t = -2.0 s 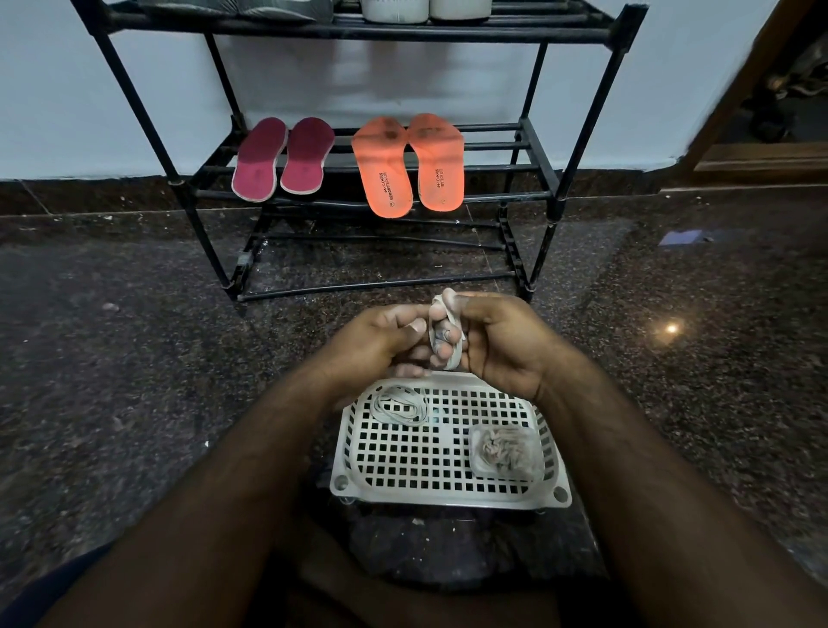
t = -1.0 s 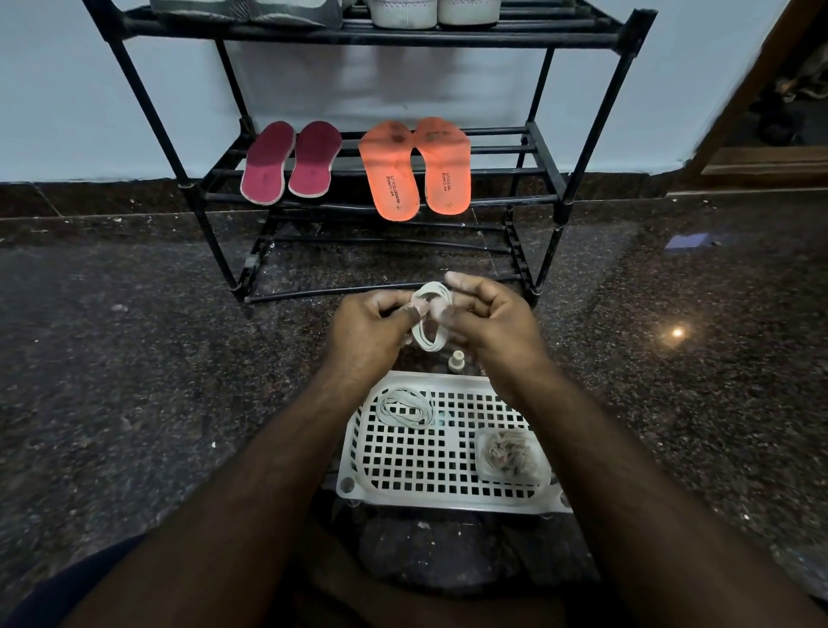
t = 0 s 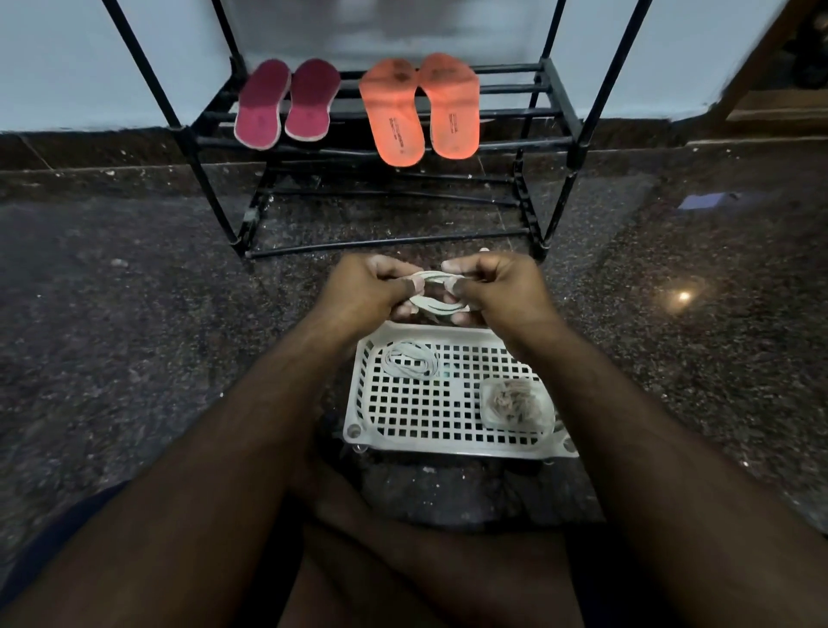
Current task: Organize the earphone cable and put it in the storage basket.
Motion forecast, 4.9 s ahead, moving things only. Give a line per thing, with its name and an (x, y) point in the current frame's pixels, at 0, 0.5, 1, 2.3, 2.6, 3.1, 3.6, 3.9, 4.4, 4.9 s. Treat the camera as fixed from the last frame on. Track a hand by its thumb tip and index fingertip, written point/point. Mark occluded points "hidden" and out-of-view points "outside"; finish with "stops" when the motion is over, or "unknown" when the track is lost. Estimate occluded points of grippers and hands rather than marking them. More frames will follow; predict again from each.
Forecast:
coiled white cable: (439, 293) (409, 390) (405, 409) (397, 413) stops
white plastic basket: (457, 391) (457, 391) (457, 391) (457, 391) (459, 392) (464, 433) (466, 438) (458, 423) (453, 391) (447, 375)
left hand: (418, 285)/(421, 279) (395, 382)/(394, 385) (394, 387)/(385, 375) (397, 401)/(380, 377) (396, 347)/(394, 312) (402, 358)/(404, 350) (405, 353)/(410, 351) (389, 344)/(396, 347) (379, 332)/(384, 330) (376, 313)/(379, 307)
right hand: (450, 289)/(443, 271) (430, 389)/(418, 387) (425, 391)/(416, 393) (435, 366)/(422, 367) (515, 333)/(492, 311) (484, 347)/(497, 348) (437, 356)/(455, 358) (491, 283)/(491, 289) (446, 306)/(463, 304) (480, 260)/(486, 260)

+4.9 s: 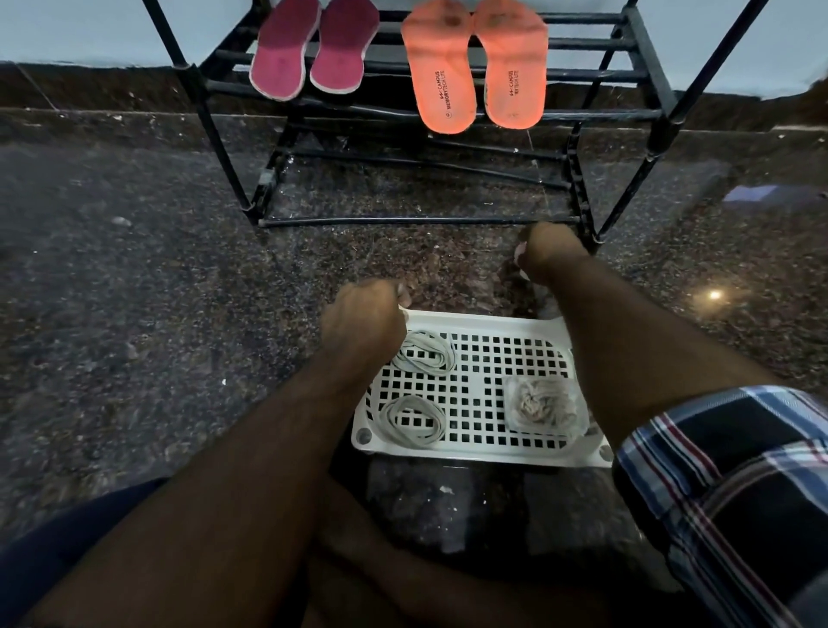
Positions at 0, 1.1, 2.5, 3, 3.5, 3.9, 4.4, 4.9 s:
small pink bottle: (520, 253) (527, 263) (503, 346) (518, 360) (520, 375) (532, 391) stops
small pale yellow bottle: hidden (537, 288) (609, 340) (582, 368) (577, 366) (541, 372) (563, 386) (630, 420)
small turquoise bottle: hidden (574, 274) outside (726, 399) (693, 388) (599, 376) (615, 380) (684, 393)
left hand: (401, 307)/(405, 299) (434, 374)/(464, 331) (482, 333)/(480, 314) (488, 335)/(480, 324) (484, 341)/(472, 319) (469, 348)/(456, 314) (461, 345)/(449, 308) (485, 341)/(483, 318)
right hand: (523, 251)/(529, 252) (517, 267)/(530, 260) (558, 302)/(561, 300) (534, 344)/(535, 327) (521, 331)/(524, 320) (513, 341)/(503, 323) (511, 334)/(492, 316) (532, 335)/(522, 322)

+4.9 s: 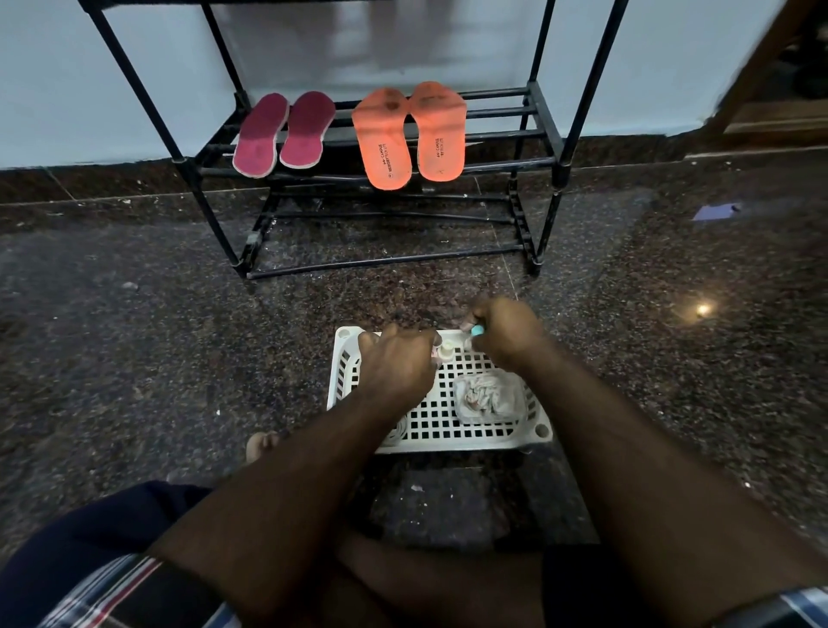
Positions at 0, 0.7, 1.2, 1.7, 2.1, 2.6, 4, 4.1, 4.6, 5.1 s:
white plastic basket: (436, 390) (436, 390) (436, 390) (436, 390) (437, 380) (417, 349) (386, 329) stops
small turquoise bottle: (477, 331) (476, 352) (442, 290) stops
left hand: (437, 352)/(436, 334) (452, 340)/(448, 330) (455, 341)/(452, 325) (369, 335)/(360, 319) (325, 360)/(319, 374) (312, 337)/(304, 337) (245, 264)/(240, 266) stops
right hand: (476, 344)/(466, 333) (481, 345)/(473, 342) (504, 332)/(493, 327) (528, 359)/(542, 358) (544, 373)/(549, 383) (532, 329)/(533, 329) (291, 256)/(291, 255) (293, 255)/(291, 252) (289, 251)/(288, 246) (287, 252)/(286, 252)

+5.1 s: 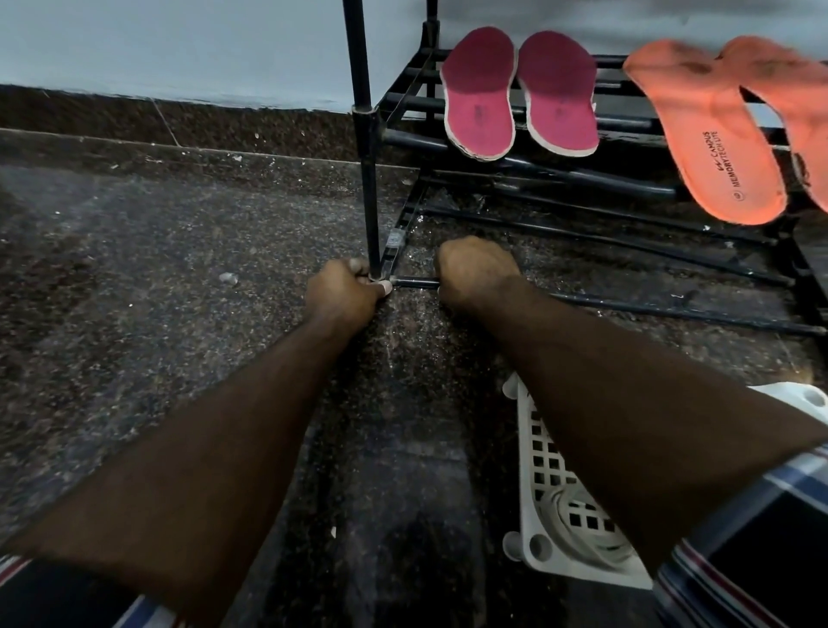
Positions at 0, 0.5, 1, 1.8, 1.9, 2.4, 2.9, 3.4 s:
white plastic basket: (666, 486) (666, 486) (666, 486) (712, 500) (719, 503) (714, 462) (752, 477) (672, 387)
left hand: (389, 281)/(377, 278) (389, 282)/(377, 277) (432, 317)/(421, 321) (525, 387)/(501, 420) (534, 416)/(512, 445) (525, 428)/(511, 411) (590, 444)/(545, 410) (502, 373)/(514, 380)
right hand: (453, 275)/(448, 273) (447, 277)/(440, 273) (584, 285)/(595, 278) (783, 369)/(771, 369) outside/(826, 399) outside outside (810, 401)/outside

